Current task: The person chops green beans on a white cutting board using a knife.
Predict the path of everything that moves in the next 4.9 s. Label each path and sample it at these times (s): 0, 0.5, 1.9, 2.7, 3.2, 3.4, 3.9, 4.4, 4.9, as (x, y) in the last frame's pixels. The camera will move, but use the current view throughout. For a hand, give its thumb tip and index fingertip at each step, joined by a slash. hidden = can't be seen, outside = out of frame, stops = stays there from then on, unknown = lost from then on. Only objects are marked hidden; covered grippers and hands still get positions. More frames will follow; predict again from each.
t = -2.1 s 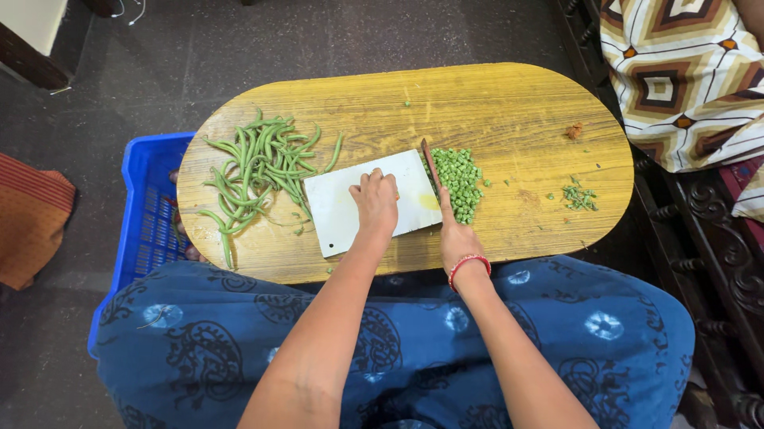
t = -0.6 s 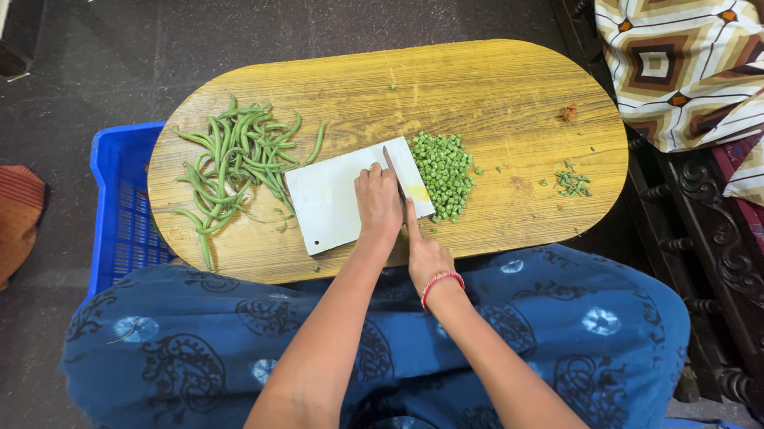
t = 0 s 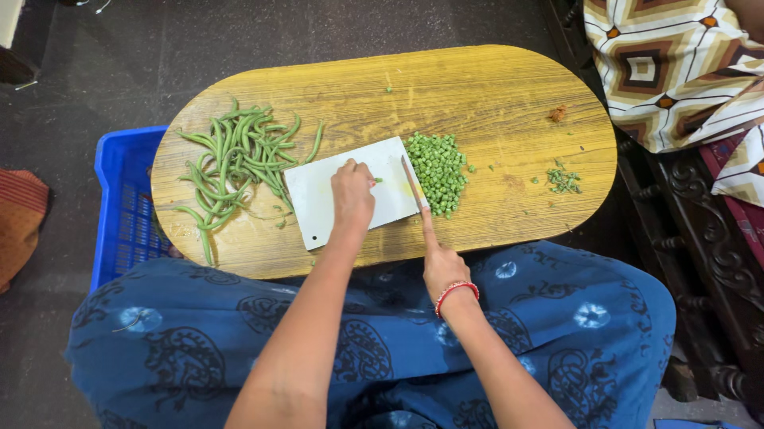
orange-handled knife: (413, 191) (407, 186) (402, 180) (391, 184) (427, 165) (465, 147) (557, 143) (545, 143) (533, 151)
short green bean stubs: (376, 180) (387, 181) (392, 191) (390, 189) hidden hidden hidden hidden hidden
left hand: (365, 184)/(371, 181) (368, 189)/(385, 179) (387, 197)/(391, 190) (385, 193)/(380, 181) (373, 200)/(376, 194) (358, 208)/(368, 195) (389, 207)/(394, 200) (361, 213)/(377, 188) (373, 198)/(378, 197)
right hand: (436, 261)/(429, 207) (428, 256)/(421, 202) (424, 250)/(414, 196) (419, 251)/(405, 199) (437, 222)/(441, 181) (476, 200)/(479, 158) (548, 179)/(566, 137) (540, 179)/(557, 138) (525, 185)/(544, 145)

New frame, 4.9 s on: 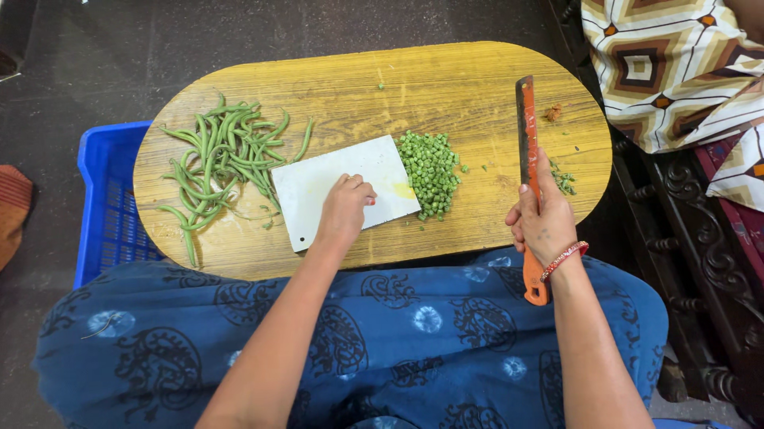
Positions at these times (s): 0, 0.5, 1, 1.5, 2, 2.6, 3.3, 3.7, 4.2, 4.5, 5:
orange-handled knife: (529, 155) (576, 140) (590, 144) (527, 142) (465, 146) (474, 143) (484, 134) (476, 138) (470, 145) stops
small bunch of green beans: hidden hidden hidden hidden hidden hidden hidden hidden hidden (210, 138) (227, 136)
left hand: (366, 200)/(371, 199) (413, 194)/(430, 182) (532, 172)/(541, 160) (349, 171)/(361, 158) (314, 191)/(292, 163) (411, 150)/(383, 131) (379, 119)/(364, 92) (262, 194)/(257, 161) (217, 155)/(226, 140) (202, 137)/(206, 122) (203, 142)/(217, 122)
right hand: (521, 190)/(541, 148) (562, 179)/(586, 135) (575, 175)/(602, 139) (518, 189)/(543, 149) (471, 194)/(478, 160) (477, 189)/(486, 158) (482, 178)/(489, 151) (478, 183)/(483, 154) stops

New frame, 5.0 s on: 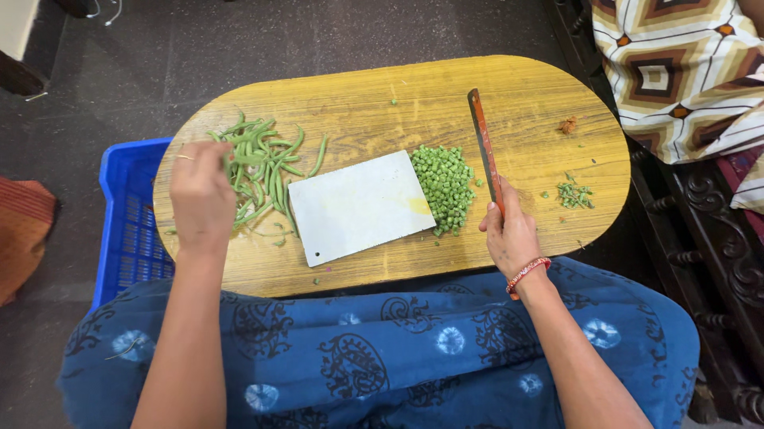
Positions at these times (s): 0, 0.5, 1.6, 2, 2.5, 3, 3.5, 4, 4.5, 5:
orange-handled knife: (488, 163) (443, 174) (434, 182) (420, 201) (406, 204) (404, 200) (422, 194) (406, 203) (424, 188) (567, 196)
small bunch of green beans: (245, 158) (372, 214) (390, 195) (376, 192) (368, 192) (363, 199) (356, 211) stops
left hand: (222, 165)/(236, 145) (355, 222)/(355, 215) (408, 203)/(404, 193) (389, 206)/(398, 201) (389, 205)/(394, 207) (390, 211)/(397, 208) (388, 218)/(395, 213) (376, 222)/(386, 204) (375, 223)/(390, 207) (380, 219)/(392, 210)
right hand: (491, 204)/(499, 175) (464, 222)/(462, 193) (458, 225)/(456, 200) (443, 239)/(452, 238) (436, 253)/(440, 248) (437, 250)/(438, 243) (443, 238)/(448, 236) (426, 239)/(435, 244) (437, 227)/(446, 231) (527, 200)/(526, 200)

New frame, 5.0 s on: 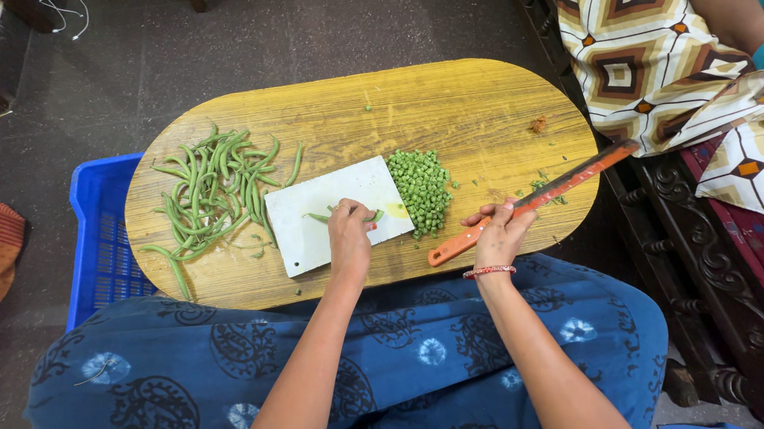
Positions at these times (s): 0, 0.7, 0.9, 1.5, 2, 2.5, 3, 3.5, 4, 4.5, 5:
orange-handled knife: (543, 195) (423, 180) (385, 205) (379, 213) (378, 213) (430, 182) (479, 174) (494, 174) (376, 211) (376, 210) (381, 217)
right hand: (506, 201)/(505, 201) (425, 220)/(426, 224) (403, 241)/(411, 243) (406, 257)/(411, 249) (413, 255)/(412, 247) (436, 220)/(442, 223) (464, 200)/(458, 206) (475, 201)/(468, 207) (401, 249)/(410, 248) (401, 253)/(408, 249) (406, 260)/(411, 251)

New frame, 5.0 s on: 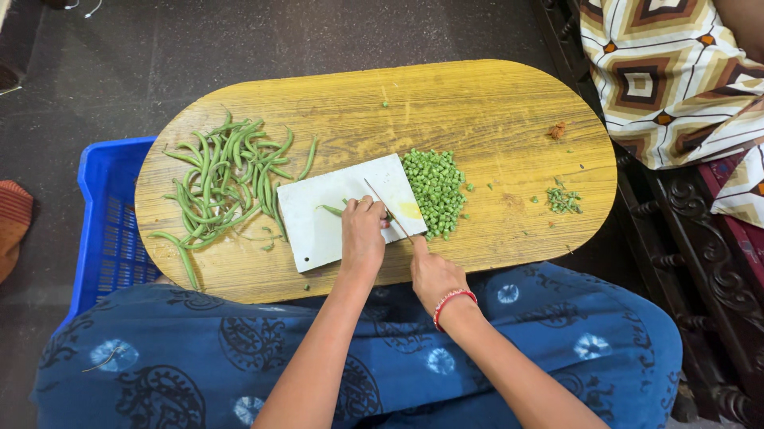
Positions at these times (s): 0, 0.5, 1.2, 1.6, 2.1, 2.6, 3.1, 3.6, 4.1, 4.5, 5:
orange-handled knife: (392, 214) (389, 208) (387, 211) (382, 206) (416, 198) (382, 209) (388, 220) (395, 210) (384, 210) (384, 207) (400, 198)
right hand: (415, 260)/(420, 250) (418, 253)/(422, 246) (411, 255)/(416, 243) (409, 251)/(413, 246) (435, 241)/(440, 237) (403, 250)/(412, 248) (411, 267)/(417, 261) (419, 254)/(426, 250) (403, 252)/(411, 250) (417, 255)/(415, 246) (423, 244)/(429, 243)

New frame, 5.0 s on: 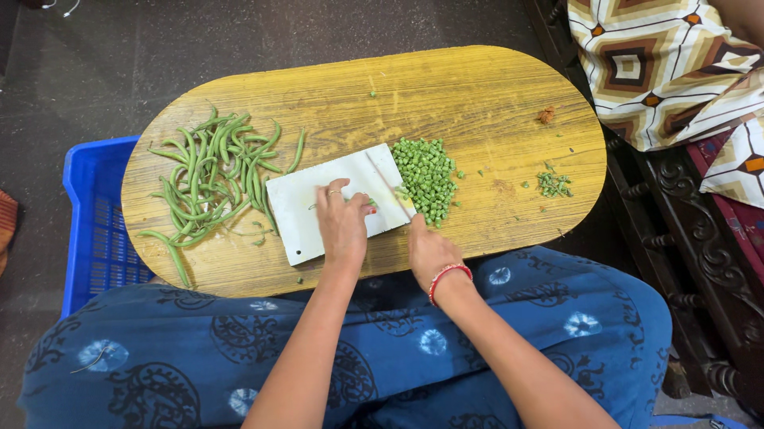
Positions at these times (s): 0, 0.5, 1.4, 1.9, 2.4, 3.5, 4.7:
orange-handled knife: (392, 189) (372, 203) (388, 190) (393, 185) (381, 191) (419, 179) (382, 196)
small bunch of green beans: (340, 203) (340, 205) (341, 209) (355, 197) stops
right hand: (415, 235)/(421, 233) (397, 247)/(404, 242) (419, 239)/(418, 231) (417, 232)/(420, 230) (402, 236)/(410, 232) (432, 221)/(439, 221) (402, 243)/(409, 237)

